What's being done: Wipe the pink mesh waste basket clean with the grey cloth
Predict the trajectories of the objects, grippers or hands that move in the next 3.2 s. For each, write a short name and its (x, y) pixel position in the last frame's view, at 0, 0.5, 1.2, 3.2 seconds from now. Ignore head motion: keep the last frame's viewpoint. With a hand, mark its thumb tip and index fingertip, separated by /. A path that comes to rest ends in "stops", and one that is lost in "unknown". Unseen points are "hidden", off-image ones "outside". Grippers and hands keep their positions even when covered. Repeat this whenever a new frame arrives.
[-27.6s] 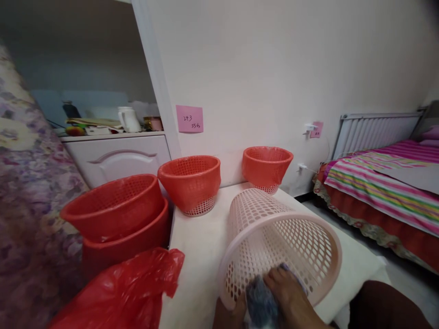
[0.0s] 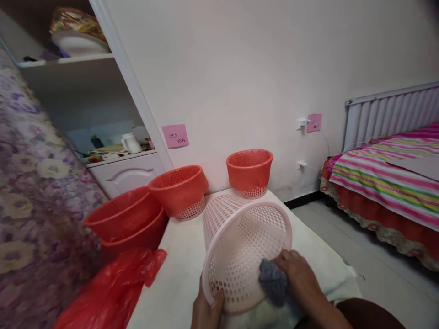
pink mesh waste basket: (246, 249) (248, 245) (252, 242) (254, 240)
grey cloth: (273, 281) (251, 295) (257, 291) (252, 292)
left hand: (219, 286)/(217, 276) (234, 289)/(236, 290) (238, 291)/(240, 297) unknown
right hand: (284, 269)/(270, 267) (266, 293)/(249, 279) (270, 283)/(254, 272) (268, 297)/(252, 278)

